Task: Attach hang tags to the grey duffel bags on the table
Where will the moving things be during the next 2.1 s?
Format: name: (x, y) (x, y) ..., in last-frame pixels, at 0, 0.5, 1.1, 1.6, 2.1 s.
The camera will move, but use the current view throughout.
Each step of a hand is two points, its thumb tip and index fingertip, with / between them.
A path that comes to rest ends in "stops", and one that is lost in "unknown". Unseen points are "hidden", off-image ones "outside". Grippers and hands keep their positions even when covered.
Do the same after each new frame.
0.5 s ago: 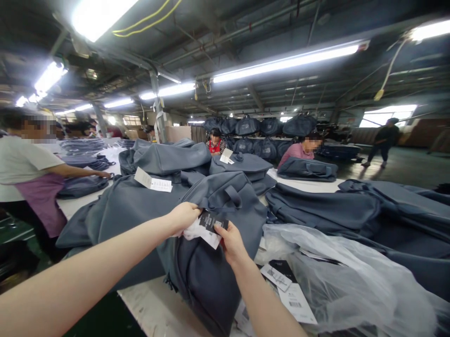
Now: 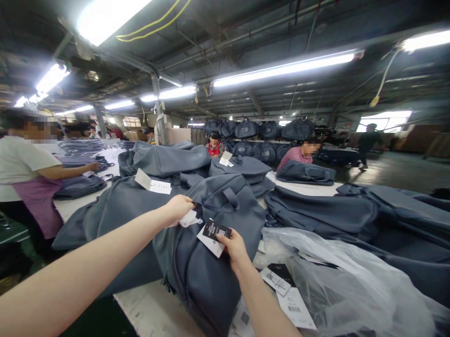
grey duffel bag: (212, 248) (207, 240) (207, 247) (208, 238) (164, 94)
black and white hang tag set: (214, 236) (220, 235) (221, 234) (247, 256) (163, 68)
crumpled white tissue paper: (188, 218) (176, 224) (147, 286) hidden hidden
left hand: (195, 206)/(194, 211) (188, 211)/(188, 209) (159, 260)/(150, 251) (176, 253)/(179, 250) unknown
right hand: (217, 234)/(223, 230) (224, 243)/(230, 236) (242, 262)/(253, 256) unknown

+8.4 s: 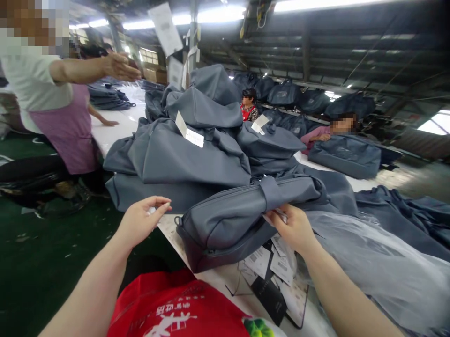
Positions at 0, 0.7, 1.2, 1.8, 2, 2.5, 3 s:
grey duffel bag: (243, 220) (248, 224) (228, 213) (234, 213) (240, 209) (241, 204) (241, 204)
crumpled white tissue paper: (150, 211) hidden hidden (192, 194) (189, 202) (204, 215) (162, 222)
strip of white tissue paper: (283, 217) (294, 229) (279, 230) (259, 232) (246, 226) (215, 218) hidden
left hand: (171, 204)/(169, 203) (241, 213)/(224, 196) (200, 191)/(190, 192) (208, 192)/(203, 197) (203, 196)/(196, 184) (205, 213)/(205, 219) (168, 218)/(168, 216)
right hand: (269, 212)/(266, 213) (279, 223)/(276, 227) (275, 233)/(274, 237) (246, 217)/(250, 206) (244, 199)/(241, 200) (223, 192)/(217, 201) (188, 138)/(196, 127)

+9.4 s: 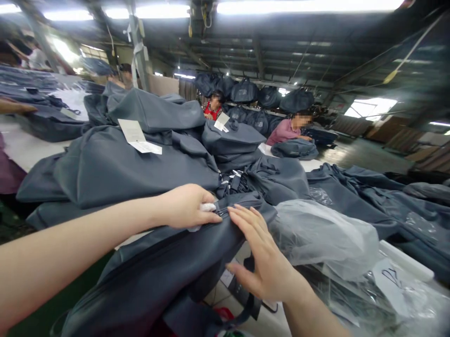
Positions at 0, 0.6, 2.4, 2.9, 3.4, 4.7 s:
grey duffel bag: (176, 271) (180, 241) (192, 221) (198, 233) (202, 243) (188, 266)
crumpled white tissue paper: (207, 208) (83, 296) hidden hidden (138, 273) outside
folded dark shoulder strap: hidden hidden hidden hidden (225, 180) (120, 296)
left hand: (221, 218)/(207, 218) (91, 281)/(83, 291) unknown
right hand: (237, 246)/(231, 213) (224, 182)/(221, 181) (196, 236)/(190, 234) (220, 156)/(222, 158) (218, 173)/(221, 173) (154, 281)/(148, 278)

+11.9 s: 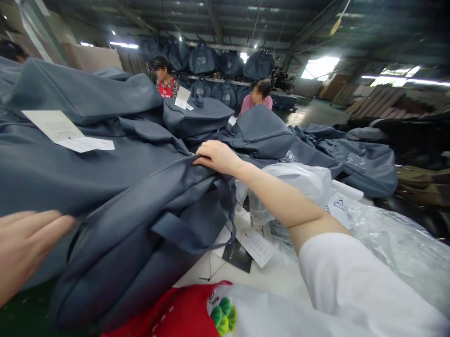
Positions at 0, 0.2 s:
right hand: (193, 162)/(197, 159) (181, 153)/(185, 151)

